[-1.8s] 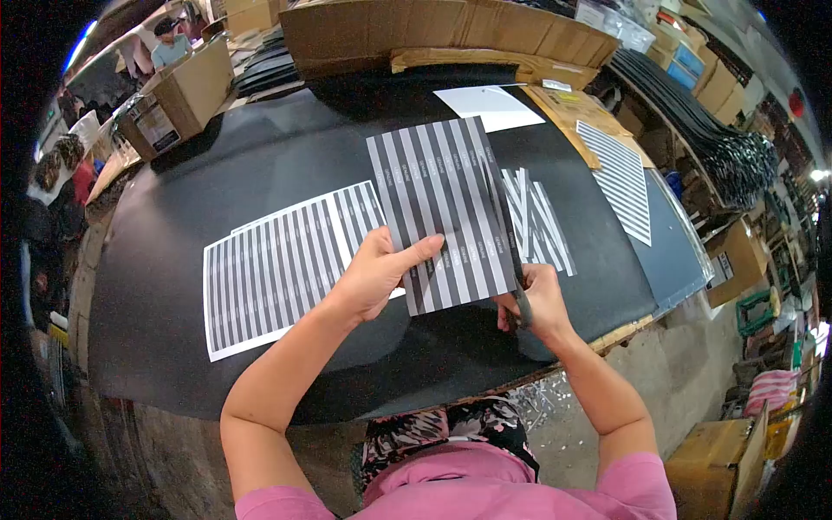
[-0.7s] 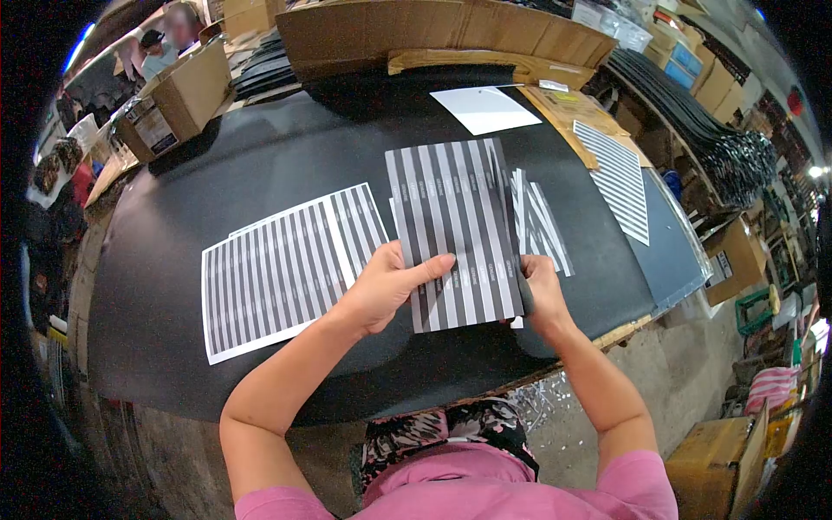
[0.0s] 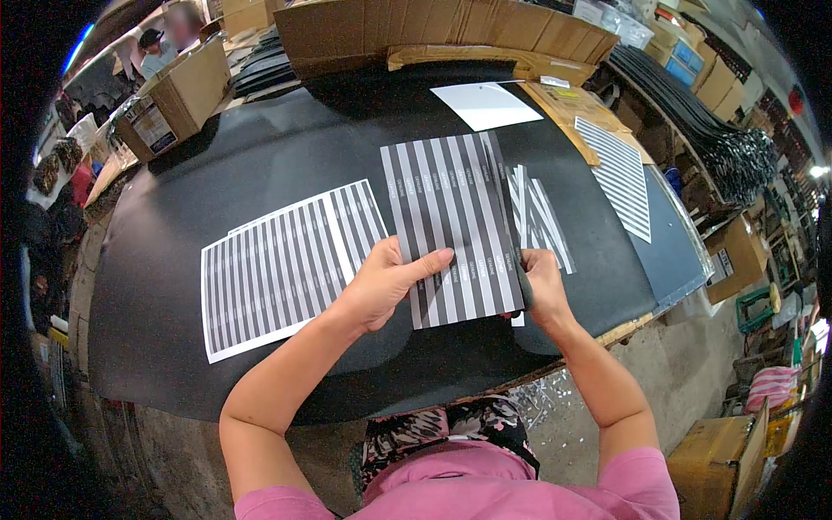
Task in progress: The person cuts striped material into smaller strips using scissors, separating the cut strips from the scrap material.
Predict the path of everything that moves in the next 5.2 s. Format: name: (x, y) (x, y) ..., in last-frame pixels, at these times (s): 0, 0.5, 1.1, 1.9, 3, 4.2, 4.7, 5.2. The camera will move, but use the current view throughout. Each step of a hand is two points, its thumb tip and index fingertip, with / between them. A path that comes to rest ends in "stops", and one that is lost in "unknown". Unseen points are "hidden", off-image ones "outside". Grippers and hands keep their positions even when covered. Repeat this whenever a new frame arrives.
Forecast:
black and grey striped sheet: (451, 229) (459, 239) (427, 207) (445, 192) (455, 159) stops
black-handled scissors: (515, 240) (515, 231) (509, 236) (527, 288) (530, 295) (526, 283) stops
left hand: (447, 252)/(449, 249) (455, 262)/(456, 258) (422, 230)/(424, 231) (436, 239)/(449, 233) (456, 184)/(457, 186) (464, 192)/(465, 191) stops
right hand: (491, 275)/(495, 279) (492, 258)/(496, 264) (504, 247)/(495, 276) (530, 306)/(524, 354) (515, 345)/(529, 348) (507, 334)/(522, 340) (508, 326)/(523, 338) (510, 323)/(523, 339)

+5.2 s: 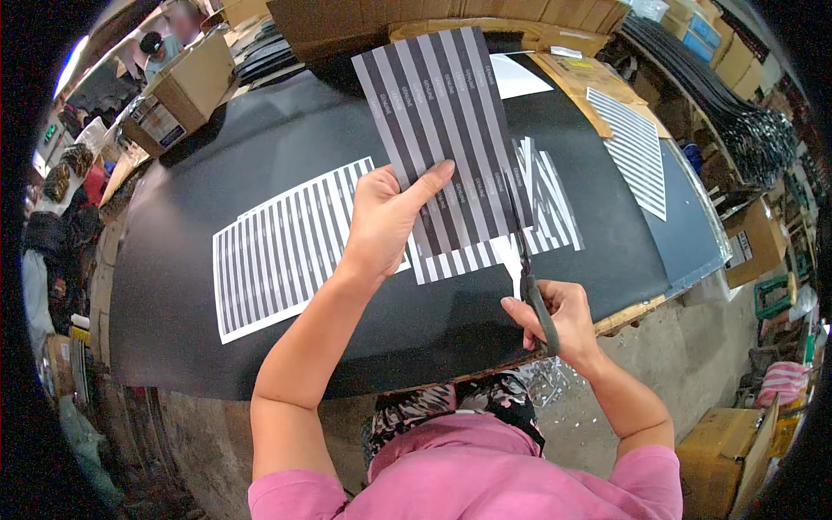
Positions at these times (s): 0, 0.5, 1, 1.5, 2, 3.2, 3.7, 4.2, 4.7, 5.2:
black and grey striped sheet: (439, 140) (438, 138) (458, 149) (468, 163) (466, 164) (467, 170) (479, 187) (483, 189) (483, 195) (505, 216)
black-handled scissors: (524, 260) (523, 259) (524, 253) (533, 246) (533, 246) (529, 244) (538, 240) (537, 242) (538, 244) (551, 241)
left hand: (446, 167)/(451, 165) (446, 170)/(449, 161) (459, 179)/(461, 177) (471, 190)/(473, 191) (467, 188)/(470, 192) (454, 175)/(457, 182) (461, 183)/(466, 193) (467, 188)/(466, 198) (467, 193)/(465, 201) (489, 211)/(485, 223)
right hand: (504, 302)/(521, 319) (506, 300)/(522, 323) (504, 298)/(518, 316) (512, 283)/(523, 296) (511, 280)/(521, 295) (510, 279)/(521, 295) (517, 278)/(524, 292) (526, 283)/(520, 301) (527, 293)/(520, 305) (528, 280)/(526, 285)

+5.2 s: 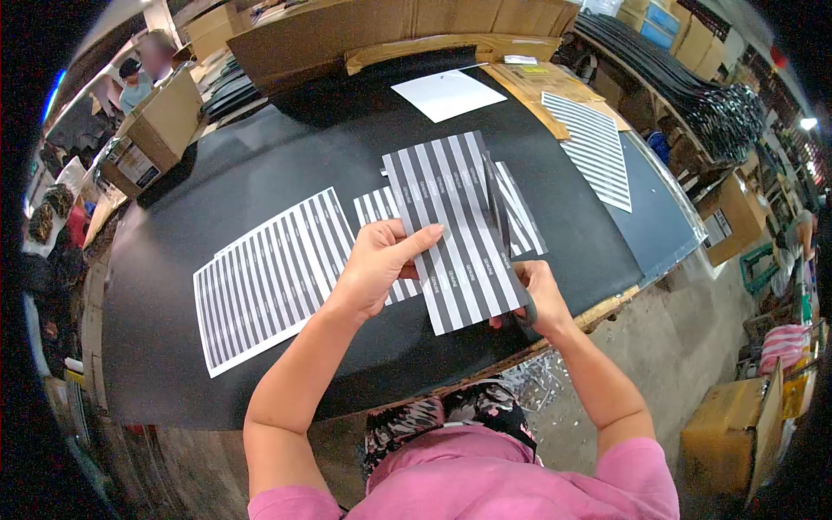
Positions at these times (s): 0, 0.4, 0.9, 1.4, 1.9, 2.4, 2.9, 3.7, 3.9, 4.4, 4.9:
black and grey striped sheet: (455, 231) (454, 229) (454, 230) (454, 230) (452, 228) (452, 229) (469, 246) (465, 245) (459, 242) (360, 168) (357, 169)
black-handled scissors: (507, 250) (508, 246) (508, 246) (508, 246) (507, 244) (504, 243) (511, 231) (509, 229) (505, 229) (475, 278) (462, 282)
left hand: (438, 228)/(438, 240) (438, 229)/(438, 241) (438, 226)/(437, 243) (437, 228)/(437, 240) (437, 226)/(438, 240) (437, 226)/(438, 239) (453, 241)/(451, 255) (452, 238)/(449, 254) (444, 235)/(443, 251) (345, 169)/(354, 175) (348, 170)/(356, 172)
right hand: (487, 290)/(488, 294) (491, 292)/(494, 290) (491, 289)/(495, 291) (491, 290)/(497, 292) (491, 289)/(496, 292) (490, 286)/(494, 290) (491, 267)/(493, 269) (490, 264)/(491, 267) (491, 262)/(493, 269) (462, 326)/(479, 332) (450, 332)/(473, 338)

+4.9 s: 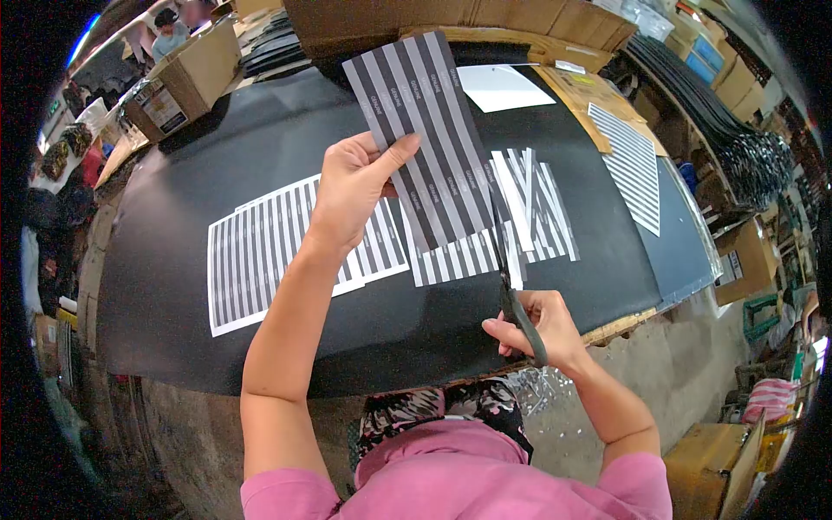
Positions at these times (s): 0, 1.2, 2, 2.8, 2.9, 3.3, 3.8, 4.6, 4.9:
black and grey striped sheet: (424, 140) (436, 149) (434, 148) (460, 170) (461, 172) (460, 173) (460, 174) (467, 179) (474, 193)
black-handled scissors: (504, 274) (510, 271) (511, 270) (518, 263) (518, 259) (518, 260) (517, 260) (514, 260) (522, 255)
left hand: (415, 139)/(420, 143) (426, 149)/(429, 150) (426, 151)/(429, 152) (450, 168)/(453, 176) (454, 171)/(457, 179) (452, 170)/(457, 178) (452, 171)/(455, 179) (455, 180)/(457, 185) (465, 187)/(463, 198)
right hand: (486, 324)/(505, 333) (489, 312)/(508, 327) (493, 306)/(513, 328) (498, 302)/(514, 318) (500, 299)/(513, 312) (501, 297)/(513, 311) (498, 294)/(513, 316) (498, 297)/(512, 313) (503, 300)/(512, 309)

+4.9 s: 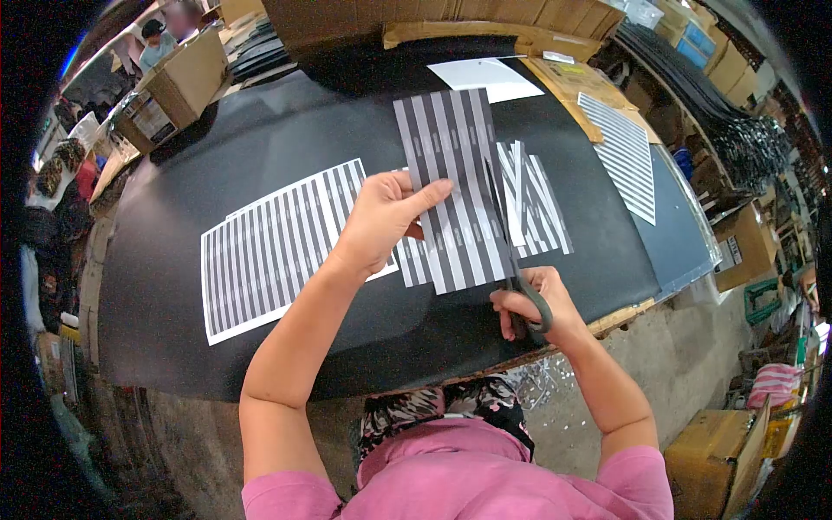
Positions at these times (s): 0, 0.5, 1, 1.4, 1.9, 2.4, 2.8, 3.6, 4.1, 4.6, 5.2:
black and grey striped sheet: (458, 190) (479, 212) (478, 210) (478, 211) (478, 210) (490, 226) (488, 225) (489, 225) (498, 218) (501, 208) (423, 129)
black-handled scissors: (511, 251) (528, 249) (526, 246) (525, 246) (524, 245) (526, 227) (525, 226) (525, 227) (530, 207) (535, 204) (500, 262)
left hand: (447, 185)/(447, 195) (469, 203)/(466, 220) (470, 204)/(467, 222) (475, 201)/(457, 222) (469, 206)/(465, 225) (484, 220)/(482, 236) (481, 219)/(479, 235) (483, 219)/(479, 234) (491, 231)/(488, 249) (492, 233)/(489, 251) (421, 160)/(429, 169)
right hand: (493, 298)/(503, 306) (505, 290)/(507, 294) (510, 287)/(517, 296) (514, 290)/(517, 296) (508, 285)/(513, 294) (504, 262)/(506, 263) (504, 259)/(505, 261) (505, 262)/(507, 264) (510, 233)/(511, 238) (519, 224)/(520, 233) (482, 312)/(499, 319)

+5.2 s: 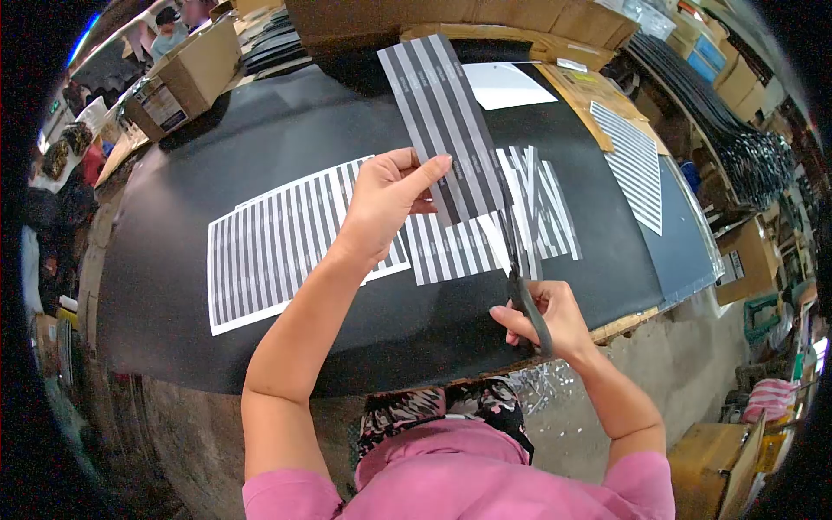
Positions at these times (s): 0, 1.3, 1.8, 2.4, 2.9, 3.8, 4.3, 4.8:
black and grey striped sheet: (446, 129) (460, 138) (460, 139) (457, 139) (464, 146) (480, 164) (480, 167) (473, 181)
black-handled scissors: (514, 264) (514, 260) (517, 261) (517, 260) (517, 256) (523, 248) (522, 252) (522, 256)
left hand: (443, 158)/(450, 168) (458, 168)/(468, 174) (460, 170)/(469, 173) (459, 168)/(468, 173) (465, 176)/(471, 183) (483, 191)/(483, 205) (483, 192)/(482, 207) (462, 170)/(461, 186)
right hand: (494, 312)/(510, 320) (491, 302)/(507, 313) (496, 300)/(511, 313) (499, 293)/(517, 317) (500, 294)/(516, 313) (506, 283)/(515, 299) unknown

